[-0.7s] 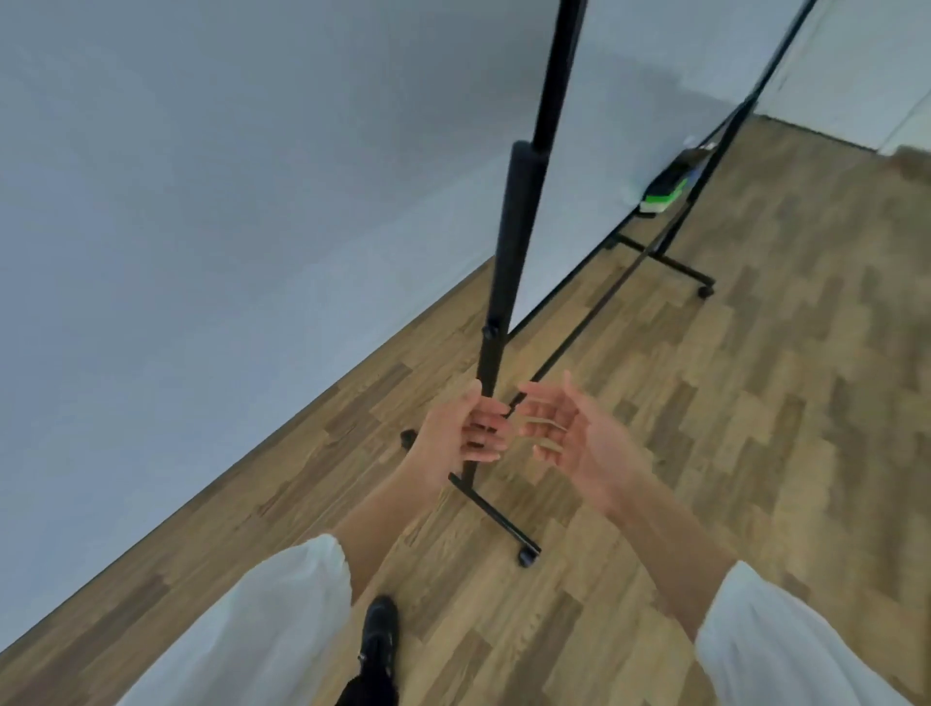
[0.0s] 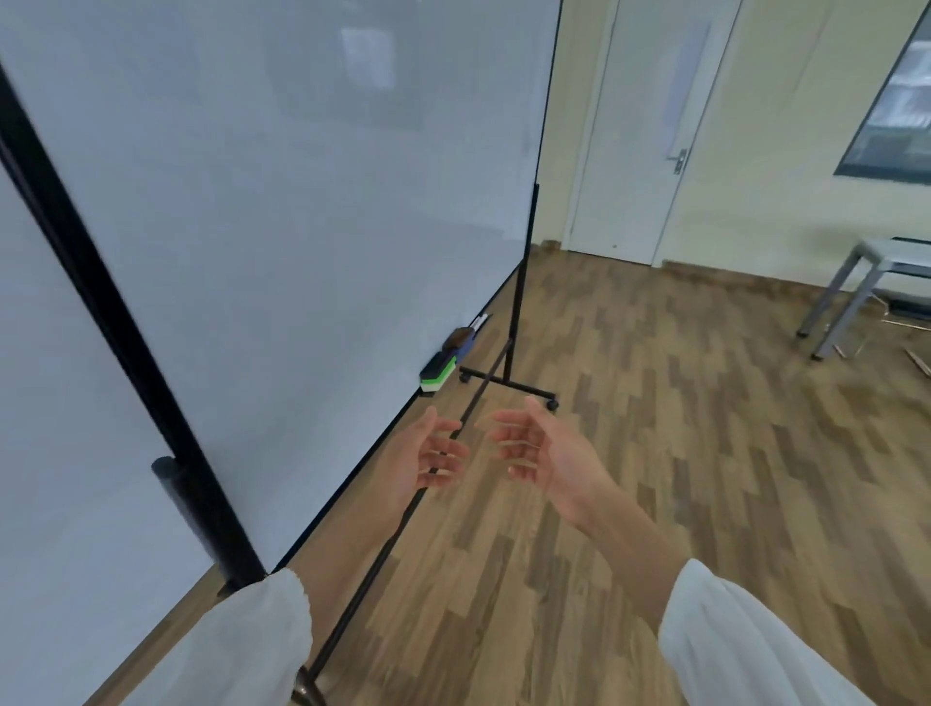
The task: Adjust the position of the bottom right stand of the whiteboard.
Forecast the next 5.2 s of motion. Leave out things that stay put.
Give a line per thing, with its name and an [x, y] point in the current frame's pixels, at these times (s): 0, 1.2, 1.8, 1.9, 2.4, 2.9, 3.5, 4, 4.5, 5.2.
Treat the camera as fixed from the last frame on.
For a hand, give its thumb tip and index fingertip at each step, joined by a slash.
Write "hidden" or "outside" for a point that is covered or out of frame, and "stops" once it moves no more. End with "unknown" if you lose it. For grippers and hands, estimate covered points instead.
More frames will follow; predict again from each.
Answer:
left hand: [433, 413]/[461, 432] [593, 252]/[602, 265] [550, 261]/[562, 271] [545, 270]/[559, 278] [543, 349]/[552, 349] [542, 393]/[547, 397] [538, 394]/[544, 400] [541, 388]/[548, 393] [532, 337]/[537, 340] [471, 337]/[476, 340]
right hand: [527, 401]/[491, 424] [638, 245]/[625, 256] [579, 240]/[575, 252] [571, 247]/[567, 261] [554, 328]/[556, 338] [563, 399]/[552, 398] [559, 405]/[549, 402] [561, 385]/[554, 384] [542, 324]/[547, 326] [488, 315]/[488, 328]

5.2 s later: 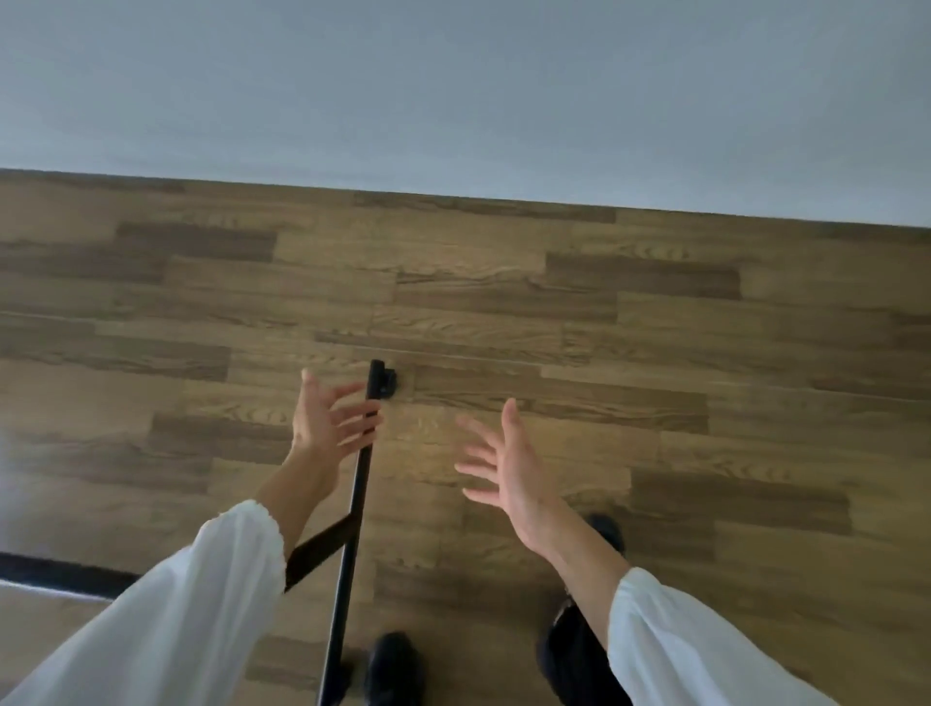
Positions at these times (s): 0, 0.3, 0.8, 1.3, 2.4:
left hand: [311, 370]/[367, 390] [323, 351]/[365, 368] [349, 359]/[375, 383] [344, 344]/[378, 361] [335, 354]/[360, 356]
right hand: [506, 402]/[454, 421] [465, 346]/[430, 377] [409, 348]/[401, 375] [396, 399]/[394, 376] [424, 361]/[437, 373]

